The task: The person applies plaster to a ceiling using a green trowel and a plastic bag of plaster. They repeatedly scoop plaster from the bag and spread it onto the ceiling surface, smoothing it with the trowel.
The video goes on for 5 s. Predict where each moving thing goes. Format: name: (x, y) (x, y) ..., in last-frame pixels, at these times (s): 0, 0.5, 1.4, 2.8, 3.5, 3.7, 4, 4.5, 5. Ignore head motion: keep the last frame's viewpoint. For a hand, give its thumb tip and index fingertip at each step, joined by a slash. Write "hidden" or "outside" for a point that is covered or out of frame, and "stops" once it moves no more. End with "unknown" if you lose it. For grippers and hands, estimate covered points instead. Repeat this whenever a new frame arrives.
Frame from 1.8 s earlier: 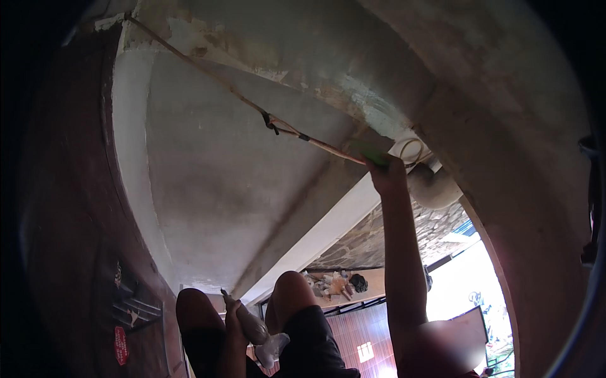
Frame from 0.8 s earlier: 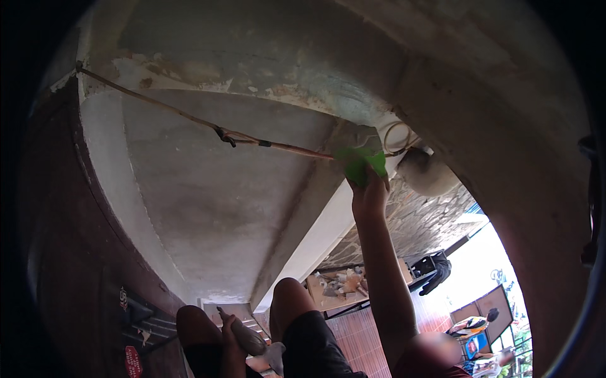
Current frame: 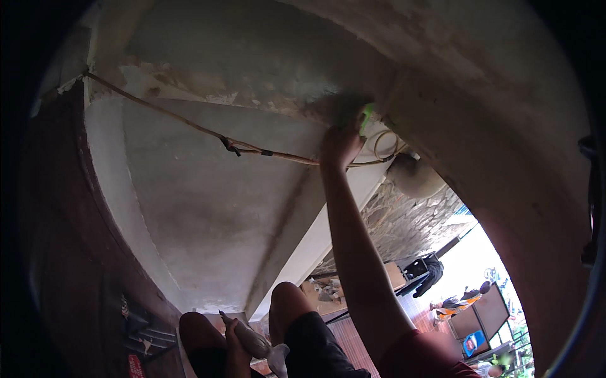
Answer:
green plastic trowel: (365, 117) (338, 116) (316, 117) (354, 160) (383, 136) (364, 120) (334, 119) (372, 140) (332, 130)
right hand: (340, 128)/(363, 109) (310, 130)/(337, 107) (294, 136)/(313, 108) (360, 164)/(361, 158) (377, 146)/(400, 124) (341, 132)/(364, 108) (307, 130)/(325, 106) (360, 156)/(385, 135) (311, 148)/(331, 123)

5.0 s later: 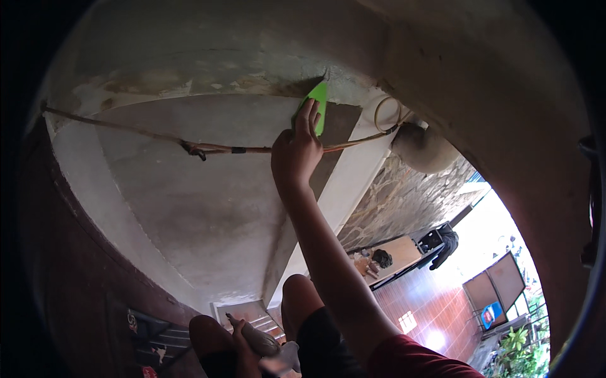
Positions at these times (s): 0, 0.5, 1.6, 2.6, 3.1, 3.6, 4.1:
green plastic trowel: (317, 104) (339, 88) (311, 97) (312, 286) (325, 225) (343, 90) (304, 106)
plastic bag of plaster: (259, 340) (259, 340) (259, 335) (279, 197) (304, 185) (276, 139) (265, 141)
taped electrical cable bundle: (239, 150) (239, 150) (239, 150) (239, 143) (307, 117) (329, 70) (325, 57)
left hand: (240, 321)/(246, 322) (241, 322)/(246, 324) (240, 313)/(248, 316) (253, 159)/(269, 153) (285, 121)/(295, 117) (285, 33)/(295, 30) (310, 30)/(302, 31)
right hand: (295, 129)/(314, 96) (313, 107)/(325, 78) (298, 124)/(307, 89) (324, 296)/(324, 286) (309, 238)/(311, 224) (326, 117)/(339, 89) (287, 132)/(291, 108)

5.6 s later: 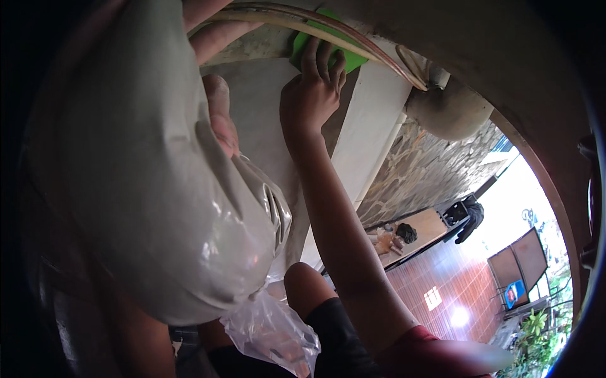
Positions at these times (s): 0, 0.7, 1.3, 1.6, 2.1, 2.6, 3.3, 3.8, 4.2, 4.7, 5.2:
green plastic trowel: (329, 44) (352, 79) (285, 203) (364, 73) (282, 44) (341, 41) (335, 23) (257, 86) (331, 17) (342, 38) (276, 166)
plastic bag of plaster: (166, 180) (165, 194) (224, 246) (194, 236) (211, 229) (214, 257) (211, 270) (211, 265) (202, 269) (217, 275) (228, 274)
taped electrical cable bundle: (237, 11) (231, 19) (171, 125) (162, 83) (159, 68) (164, 109) (174, 111) (173, 114) (173, 117) (170, 127) (166, 144)
left hand: (109, 31)/outside (104, 35)/(200, 11) (157, 187)/(237, 150) (99, 153)/(225, 93) (93, 107)/(217, 118) (168, 203)/(247, 132) (132, 199)/(248, 147) (139, 214)/(252, 152) (140, 243)/(252, 186) (162, 256)/(247, 187) (200, 262)/(244, 178)
right hand: (309, 75)/(314, 38) (359, 105)/(366, 67) (298, 212)/(301, 191) (354, 111)/(367, 79) (249, 77)/(257, 44) (314, 67)/(335, 28) (313, 59)/(307, 21) (264, 133)/(243, 118) (319, 57)/(298, 27) (324, 77)/(317, 39) (285, 199)/(274, 176)

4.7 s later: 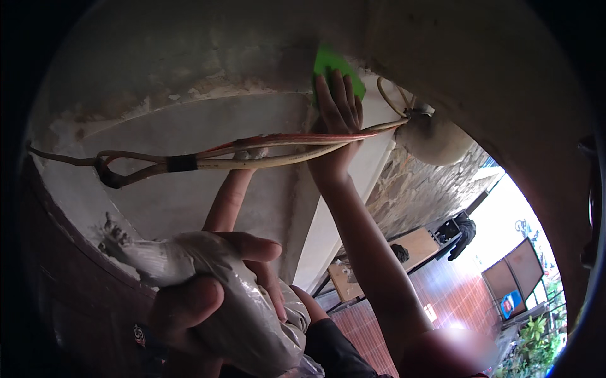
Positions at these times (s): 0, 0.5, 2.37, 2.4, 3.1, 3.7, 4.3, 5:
green plastic trowel: (336, 76) (272, 196) (258, 98) (250, 104) (272, 81) (344, 64) (178, 109) (347, 137)
plastic bag of plaster: (237, 298) (239, 296) (240, 334) (241, 334) (240, 334) (235, 333) (237, 332) (239, 330)
taped electrical cable bundle: (181, 163) (173, 175) (208, 162) stops
left hand: (191, 284)/(258, 226) (219, 288)/(249, 212) (220, 319)/(229, 309) (220, 319)/(229, 309) (217, 318)/(228, 309) stops
right hand: (319, 113)/(313, 78) (281, 226)/(271, 205) (262, 133)/(247, 97) (254, 144)/(235, 109) (258, 113)/(258, 72) (321, 89)/(345, 52) (180, 150)/(178, 99) (370, 139)/(361, 128)

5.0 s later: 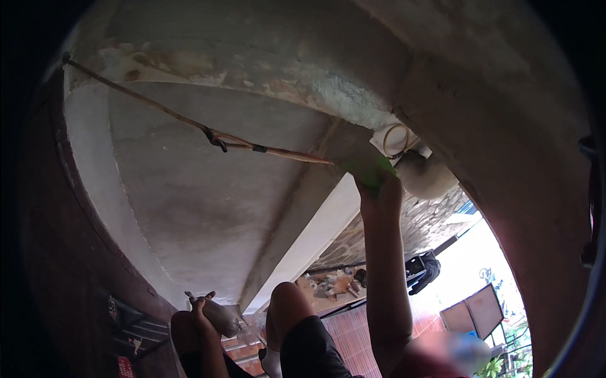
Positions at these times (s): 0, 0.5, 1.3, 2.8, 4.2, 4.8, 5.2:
green plastic trowel: (364, 161) (347, 205) (266, 318) (349, 99) (281, 85) (345, 73) (292, 110)
plastic bag of plaster: (220, 318) (217, 319) outside (243, 342) (251, 341) stops
left hand: (201, 300)/(208, 295) (197, 300)/(203, 298) outside (223, 322)/(227, 322) (229, 321)/(232, 320) stops
right hand: (382, 166)/(375, 156) (368, 217)/(359, 202) (288, 323)/(277, 303) (350, 98)/(369, 75) (262, 118)/(262, 83) (333, 108)/(349, 72) (299, 141)/(297, 106)

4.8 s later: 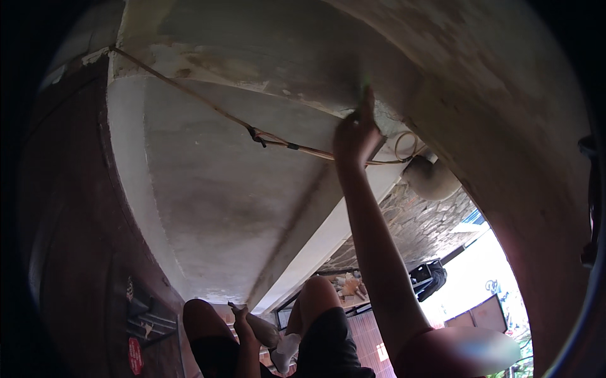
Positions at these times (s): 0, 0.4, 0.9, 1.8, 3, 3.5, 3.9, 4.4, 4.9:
green plastic trowel: (365, 87) (321, 116) (328, 269) (343, 112) (340, 103) (338, 127) (330, 106) (359, 103) (312, 120)
plastic bag of plaster: (262, 331) (264, 330) (202, 215) (196, 151) (194, 162) (189, 166) (189, 174) (186, 181) (183, 181)
taped electrical cable bundle: (293, 146) (293, 146) (293, 146) (344, 117) (341, 118) (340, 120) (337, 125) stops
left hand: (243, 309)/(245, 309) (245, 308)/(247, 309) (184, 172)/(203, 159) (210, 41)/(248, 56) (196, 50)/(237, 58) (183, 58)/(234, 62) (175, 72)/(224, 73) (173, 76)/(219, 78) (169, 81)/(217, 78)
right hand: (355, 116)/(368, 87) (325, 142)/(325, 113) (341, 278)/(341, 266) (336, 143)/(340, 117) (321, 126)/(323, 103) (330, 167)/(334, 140) (307, 127)/(309, 103) (337, 128)/(341, 105) (295, 150)/(291, 131)

